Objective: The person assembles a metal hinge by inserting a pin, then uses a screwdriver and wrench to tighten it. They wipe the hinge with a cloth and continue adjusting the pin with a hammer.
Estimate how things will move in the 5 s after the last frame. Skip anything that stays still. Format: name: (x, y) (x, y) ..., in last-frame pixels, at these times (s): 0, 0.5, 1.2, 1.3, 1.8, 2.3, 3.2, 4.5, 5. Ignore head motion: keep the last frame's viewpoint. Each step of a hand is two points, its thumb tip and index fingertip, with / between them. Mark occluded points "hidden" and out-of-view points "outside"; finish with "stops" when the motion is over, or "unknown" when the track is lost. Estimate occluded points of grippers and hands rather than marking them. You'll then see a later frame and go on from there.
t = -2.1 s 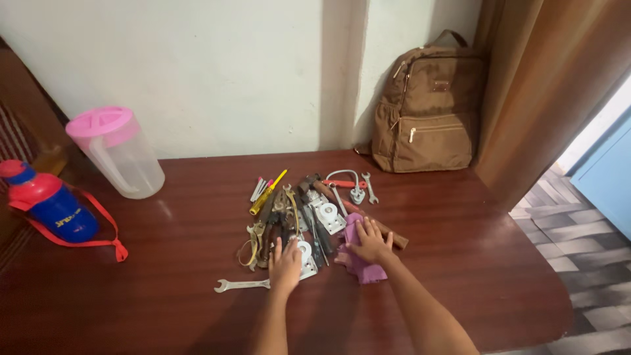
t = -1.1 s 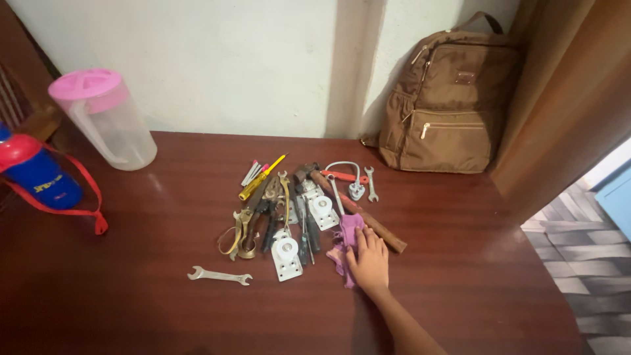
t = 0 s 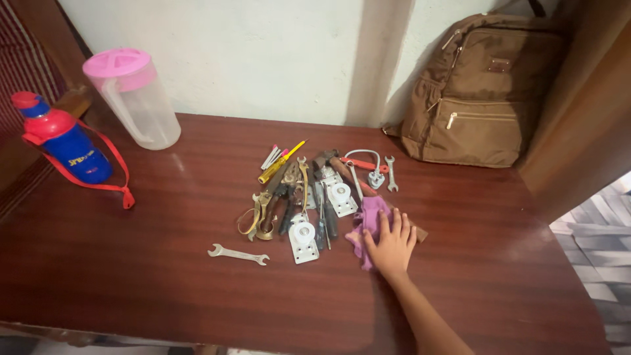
purple cloth: (369, 229) (387, 233) (470, 244) (479, 238) stops
metal hinge plate with white roller: (303, 241) (303, 241) (303, 241) (303, 241) (303, 241) (303, 241) (303, 241) (286, 235) (280, 234)
long silver ring wrench: (359, 189) (359, 189) (359, 189) (359, 189) (359, 189) (359, 189) (347, 222) (349, 224) (330, 221)
left hand: (271, 305)/(273, 290) (241, 268)/(240, 250) (226, 240)/(219, 226) (230, 240)/(225, 229) (246, 246)/(242, 231) (263, 251)/(257, 229) (287, 259)/(271, 229) (290, 255)/(278, 237) (254, 247)/(263, 239)
right hand: (366, 231)/(383, 211) (386, 240)/(400, 217) (458, 238)/(469, 230) (413, 233)/(419, 224) (320, 253)/(330, 238) (325, 254)/(340, 236) (335, 252)/(345, 251) (331, 259)/(333, 255) (338, 257)/(331, 250)

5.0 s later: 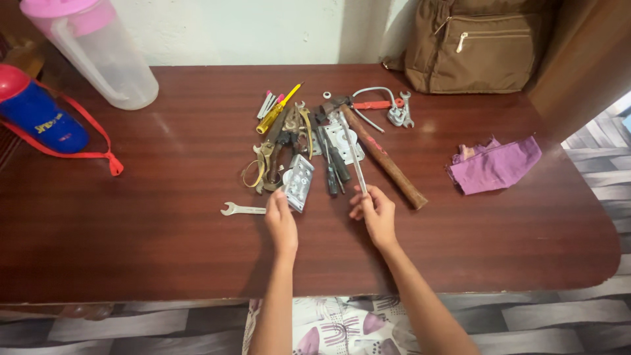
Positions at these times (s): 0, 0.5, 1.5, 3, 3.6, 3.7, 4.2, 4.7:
metal hinge plate with white roller: (298, 182) (264, 173) (266, 173) (295, 189) stops
long silver ring wrench: (355, 161) (324, 175) (315, 190) (356, 207) (355, 205) (355, 204) (357, 205) (350, 206)
left hand: (279, 195)/(285, 187) (253, 200)/(257, 187) (253, 199)/(258, 184) (265, 195)/(280, 190) (262, 195)/(279, 191) (262, 195)/(279, 191) (261, 196)/(278, 190) (278, 193)/(277, 188)
right hand: (364, 196)/(356, 191) (352, 201)/(348, 195) (340, 209)/(339, 200) (329, 198)/(325, 184) (332, 200)/(325, 195) (334, 200)/(329, 192) (338, 202)/(334, 196) (331, 203)/(327, 201)

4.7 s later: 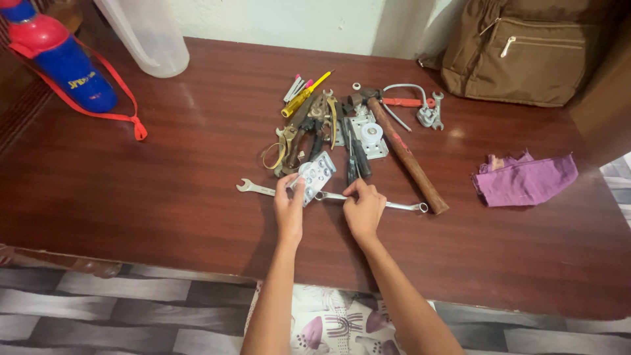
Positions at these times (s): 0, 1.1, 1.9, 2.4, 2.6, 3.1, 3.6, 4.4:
left hand: (300, 181)/(299, 176) (321, 176)/(300, 180) (314, 182)/(305, 184) stops
right hand: (352, 198)/(348, 195) (354, 197)/(350, 196) (328, 194)/(326, 177) (335, 202)/(322, 179) (336, 200)/(321, 184) (328, 207)/(317, 180) (327, 207)/(318, 179) (348, 194)/(343, 177)

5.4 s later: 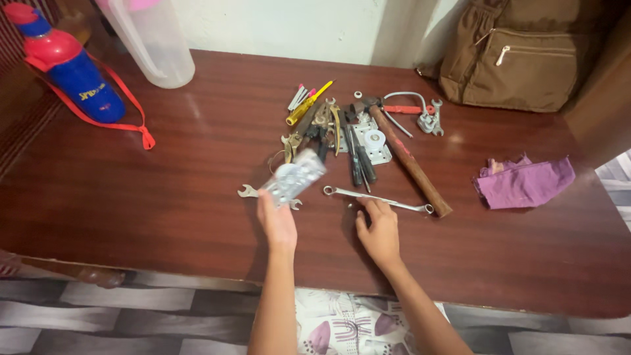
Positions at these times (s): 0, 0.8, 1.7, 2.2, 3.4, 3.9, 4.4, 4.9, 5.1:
metal hinge plate with white roller: (294, 177) (234, 166) (223, 152) stops
small metal pin: (350, 205) hidden hidden (339, 208) (381, 217) (363, 215) (343, 213) (334, 208) (331, 206)
left hand: (258, 194)/(270, 181) (215, 181)/(222, 178) (236, 172)/(224, 167) (341, 212)/(340, 212) (326, 205)/(330, 203) (343, 216)/(344, 208) (339, 213)/(341, 208) (331, 210)/(334, 204) (327, 207)/(330, 202)
right hand: (361, 214)/(360, 201) (352, 209)/(352, 206) (358, 205)/(359, 201) (344, 217)/(344, 207) (406, 220)/(405, 212) (370, 222)/(370, 215) (346, 218)/(350, 213) (358, 189)/(364, 181) (350, 176)/(363, 172)

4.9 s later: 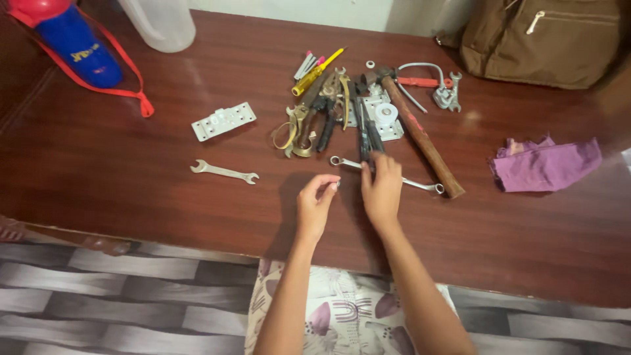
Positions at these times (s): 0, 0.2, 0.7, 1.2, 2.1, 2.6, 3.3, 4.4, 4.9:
dark-handled screwdriver: (363, 137) (361, 133) (368, 189) (371, 188) (371, 190) (371, 190) (384, 191) (392, 210) (391, 211)
small metal pin: (338, 183) (335, 181) (318, 167) (323, 174) (327, 176) (326, 175) (337, 182) (349, 188) (348, 186)
left hand: (335, 185)/(338, 179) (331, 182)/(335, 177) (312, 170)/(315, 169) (319, 176)/(319, 172) (324, 178)/(325, 174) (324, 178)/(324, 174) (336, 183)/(337, 180) (345, 191)/(348, 185) (345, 187)/(346, 186)
right hand: (363, 164)/(370, 156) (356, 150)/(370, 146) (395, 198)/(388, 192) (399, 197)/(396, 186) (396, 200)/(397, 190) (397, 201)/(397, 191) (397, 196)/(399, 184) (369, 201)/(368, 197) (369, 203)/(367, 197)

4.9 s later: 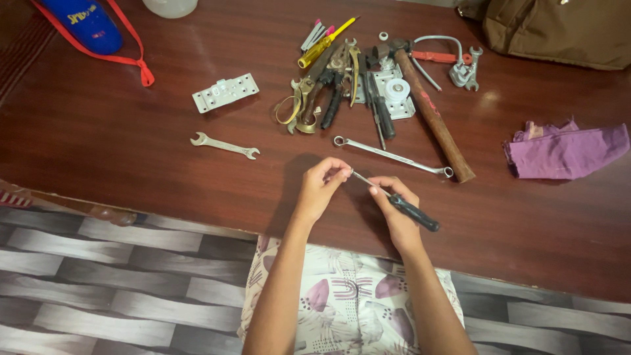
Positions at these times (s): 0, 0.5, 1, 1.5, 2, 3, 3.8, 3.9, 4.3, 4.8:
metal hinge plate with white roller: (225, 92) (225, 92) (225, 92) (225, 92) (225, 92) (230, 93) (248, 111) (263, 130) (279, 151) (361, 162)
dark-handled screwdriver: (394, 199) (395, 199) (393, 200) (395, 199) (351, 202) (351, 202) (351, 202) (351, 202) (351, 202) hidden
small metal pin: (351, 172) (350, 172) (348, 171) (343, 168) (346, 177) (349, 181) (359, 179) (360, 175) (367, 190) (395, 202)
left hand: (347, 172)/(348, 171) (345, 170)/(347, 172) (346, 168)/(347, 171) (341, 165)/(343, 168) (341, 172)/(345, 173) (225, 107)/(194, 90) (251, 125)/(233, 117) (268, 141)/(247, 131) (256, 176)/(254, 161) (331, 206)/(327, 167)
right hand: (372, 190)/(370, 183) (372, 189)/(369, 183) (370, 190)/(368, 184) (375, 185)/(373, 180) (378, 190)/(373, 169) (348, 185)/(350, 179) (355, 180)/(357, 174) (358, 179)/(359, 174) (366, 192)/(368, 182) (397, 210)/(406, 198)

